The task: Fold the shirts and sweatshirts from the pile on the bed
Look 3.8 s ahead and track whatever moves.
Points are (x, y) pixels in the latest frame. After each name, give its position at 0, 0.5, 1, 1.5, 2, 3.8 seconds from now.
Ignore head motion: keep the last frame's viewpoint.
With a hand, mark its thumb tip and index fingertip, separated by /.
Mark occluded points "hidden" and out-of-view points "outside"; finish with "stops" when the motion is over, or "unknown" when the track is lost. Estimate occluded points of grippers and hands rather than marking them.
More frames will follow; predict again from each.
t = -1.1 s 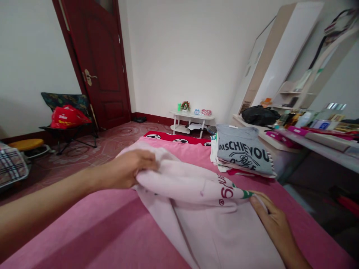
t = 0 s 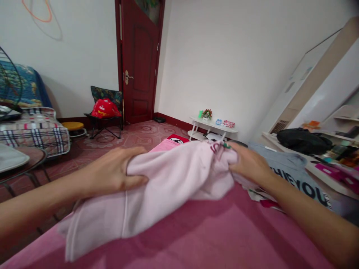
pale pink sweatshirt: (160, 183) (156, 170) (151, 188) (156, 181) (154, 176) (154, 176)
grey shirt with black lettering: (289, 170) (289, 170) (289, 170) (289, 170) (287, 178) (213, 200)
left hand: (146, 179)/(151, 161) (154, 182)/(157, 166) (145, 199)/(156, 195) (190, 172)/(190, 163) (186, 174)/(187, 170) (174, 150)/(168, 147)
right hand: (229, 165)/(225, 147) (187, 177)/(190, 166) (191, 176)/(192, 168) (192, 187)/(193, 176) (288, 194)/(286, 182) (276, 170)/(274, 165)

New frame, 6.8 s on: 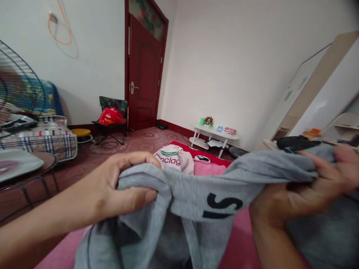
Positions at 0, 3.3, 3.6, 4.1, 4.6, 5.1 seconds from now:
brown and white striped shirt: hidden (259, 233) (201, 193) (194, 208) (146, 202) (164, 169)
left hand: (158, 194)/(156, 180) (196, 243)/(195, 231) (170, 151)/(172, 142) (172, 215)/(187, 203) unknown
right hand: (272, 162)/(296, 140) (338, 191)/(341, 189) (253, 194)/(254, 182) (234, 214)/(228, 208) (228, 175)/(222, 171) (176, 207)/(177, 199)

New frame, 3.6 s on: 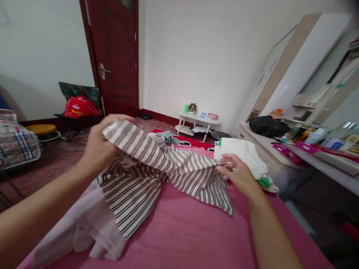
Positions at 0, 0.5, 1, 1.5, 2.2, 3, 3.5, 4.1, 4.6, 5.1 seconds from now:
pale pink sweatshirt: (90, 220) (90, 220) (90, 220) (90, 220) (74, 196) (67, 197) stops
brown and white striped shirt: (163, 172) (165, 188) (105, 190) (132, 157) (120, 152) (119, 157) stops
plain white shirt: (246, 155) (246, 155) (246, 155) (246, 155) (246, 155) (239, 153) (176, 223) (166, 169) (194, 185) (175, 216)
left hand: (131, 135)/(135, 126) (144, 198)/(161, 184) unknown
right hand: (219, 168)/(222, 157) (206, 187)/(202, 183) (196, 154)/(191, 151) (150, 190)/(153, 182) (80, 208)/(101, 187) (210, 164)/(211, 166) (185, 192)/(187, 173) (223, 163)/(228, 159) (208, 177)/(206, 158) (217, 182)/(215, 183)

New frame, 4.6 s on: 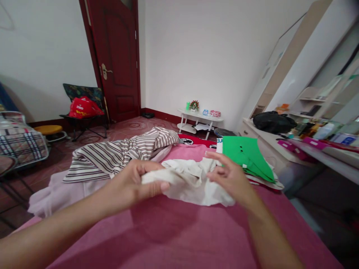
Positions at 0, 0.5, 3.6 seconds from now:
plain white shirt: (191, 181) (175, 212) (149, 218)
left hand: (169, 185)/(166, 191) (155, 210)/(163, 196) (111, 239)/(116, 230)
right hand: (209, 174)/(207, 155) (219, 180)/(216, 181) unknown

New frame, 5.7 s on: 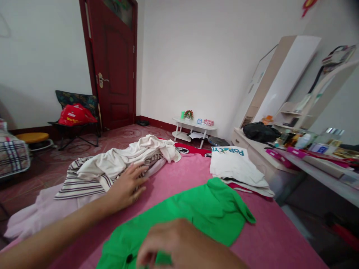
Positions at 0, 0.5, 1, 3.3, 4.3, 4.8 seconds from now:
green buttoned shirt: (188, 213) (172, 220) (183, 198) (194, 232) (131, 147) (135, 152)
white Popeye T-shirt: (236, 164) (236, 164) (236, 164) (236, 164) (231, 164) (221, 167)
left hand: (143, 188)/(149, 181) (135, 223)/(138, 217) (148, 239)/(153, 225) outside/(177, 265) (130, 168)/(133, 154) (131, 167)/(136, 152)
right hand: (147, 262)/(144, 258) (214, 186)/(215, 185) (255, 173)/(257, 169) (213, 209)/(205, 194) (232, 166)/(237, 166) (194, 189)/(195, 196)

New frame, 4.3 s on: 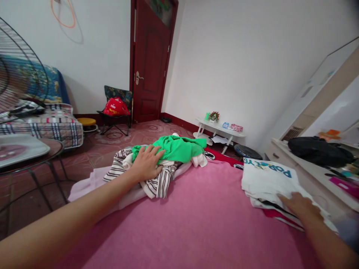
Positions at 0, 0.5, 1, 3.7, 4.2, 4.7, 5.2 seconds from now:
green buttoned shirt: (174, 148) (180, 155) stops
white Popeye T-shirt: (275, 185) (281, 194) (207, 256) (188, 132) (178, 148) (181, 149) (181, 149)
black and white shirt: hidden (304, 198) (304, 198) (304, 198) (278, 190) (279, 187) (280, 188)
left hand: (162, 166)/(165, 152) (163, 165)/(169, 151) (188, 242)/(199, 224) (156, 131)/(157, 115) (163, 167)/(164, 150) (160, 170)/(167, 152) (160, 170)/(167, 153)
right hand: (276, 189)/(283, 190) (233, 209)/(233, 218) (225, 213)/(223, 195) (241, 147)/(252, 135) (295, 208)/(297, 211) (297, 212)/(293, 204) (296, 206)/(292, 193)

